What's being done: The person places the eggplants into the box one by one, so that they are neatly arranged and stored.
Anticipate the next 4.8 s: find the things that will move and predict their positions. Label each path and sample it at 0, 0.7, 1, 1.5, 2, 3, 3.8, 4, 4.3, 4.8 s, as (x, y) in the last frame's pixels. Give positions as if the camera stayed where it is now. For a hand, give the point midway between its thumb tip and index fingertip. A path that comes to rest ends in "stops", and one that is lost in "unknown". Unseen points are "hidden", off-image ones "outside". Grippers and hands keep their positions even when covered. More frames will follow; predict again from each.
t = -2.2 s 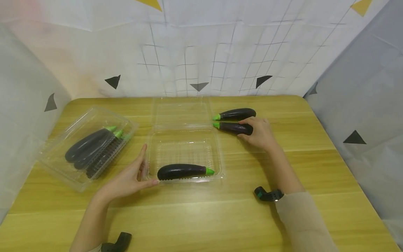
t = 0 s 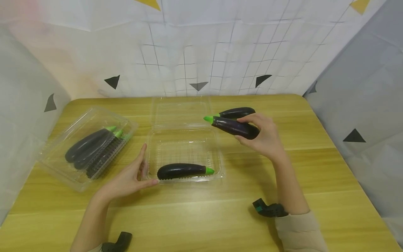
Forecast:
dark purple eggplant with green stem: (232, 127) (211, 134) (199, 140) (189, 148) (184, 153) (186, 156) (189, 149) stops
right hand: (241, 130) (221, 136) (209, 142) (199, 150) (195, 154) (195, 156) (207, 145) (211, 143) (216, 141) (229, 135)

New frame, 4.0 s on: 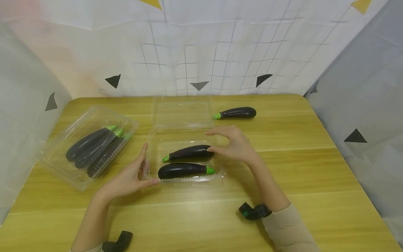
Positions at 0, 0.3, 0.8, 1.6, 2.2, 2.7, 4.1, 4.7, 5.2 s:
right hand: (211, 143) (217, 141) (230, 134) (241, 123) (243, 116) (245, 111) (246, 118) (248, 122) (252, 119)

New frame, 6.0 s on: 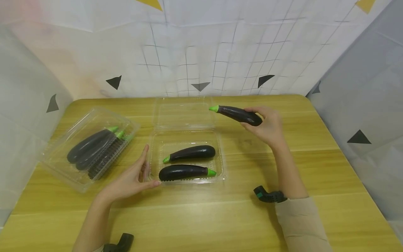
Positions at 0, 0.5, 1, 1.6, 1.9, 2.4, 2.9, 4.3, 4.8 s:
dark purple eggplant with green stem: (237, 115) (224, 117) (212, 121) (196, 132) (190, 134) (186, 137) (186, 139) (190, 145) (190, 145)
left hand: (157, 163) (157, 163) (157, 163) (157, 163) (157, 163) (157, 163) (157, 163) (156, 163) (150, 156)
right hand: (248, 117) (235, 120) (224, 123) (207, 133) (203, 135) (198, 138) (197, 140) (204, 136) (206, 134)

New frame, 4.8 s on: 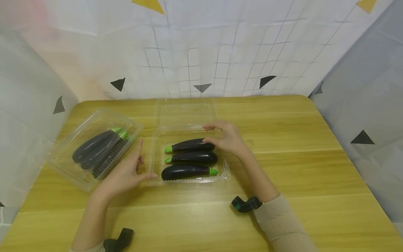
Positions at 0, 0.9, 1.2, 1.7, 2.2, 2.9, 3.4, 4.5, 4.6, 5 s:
left hand: (152, 156) (160, 133) (160, 128) (161, 123) (159, 120) (164, 123) stops
right hand: (207, 135) (211, 133) (212, 132) (213, 130) (215, 130) (216, 130) (218, 127) (230, 114) stops

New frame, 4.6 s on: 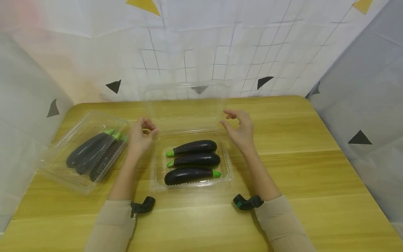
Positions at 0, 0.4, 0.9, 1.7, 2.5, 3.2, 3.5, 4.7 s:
left hand: (159, 128) (159, 126) (155, 119) (156, 122) (149, 114) (148, 122) (147, 130) (150, 178)
right hand: (228, 116) (228, 117) (230, 117) (234, 111) (235, 112) (236, 115) (239, 129) (234, 182)

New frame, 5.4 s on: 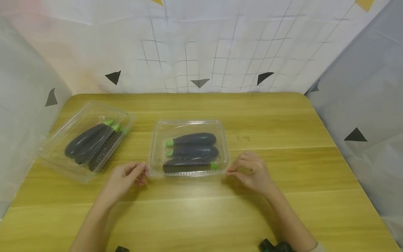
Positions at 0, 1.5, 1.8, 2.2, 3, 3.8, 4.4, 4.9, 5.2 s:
left hand: (151, 168) (156, 171) (152, 167) (156, 174) (154, 165) (155, 162) (157, 164) (155, 164) (158, 164)
right hand: (233, 175) (232, 173) (231, 173) (232, 172) (233, 169) (233, 170) (234, 167) (234, 167) (231, 167)

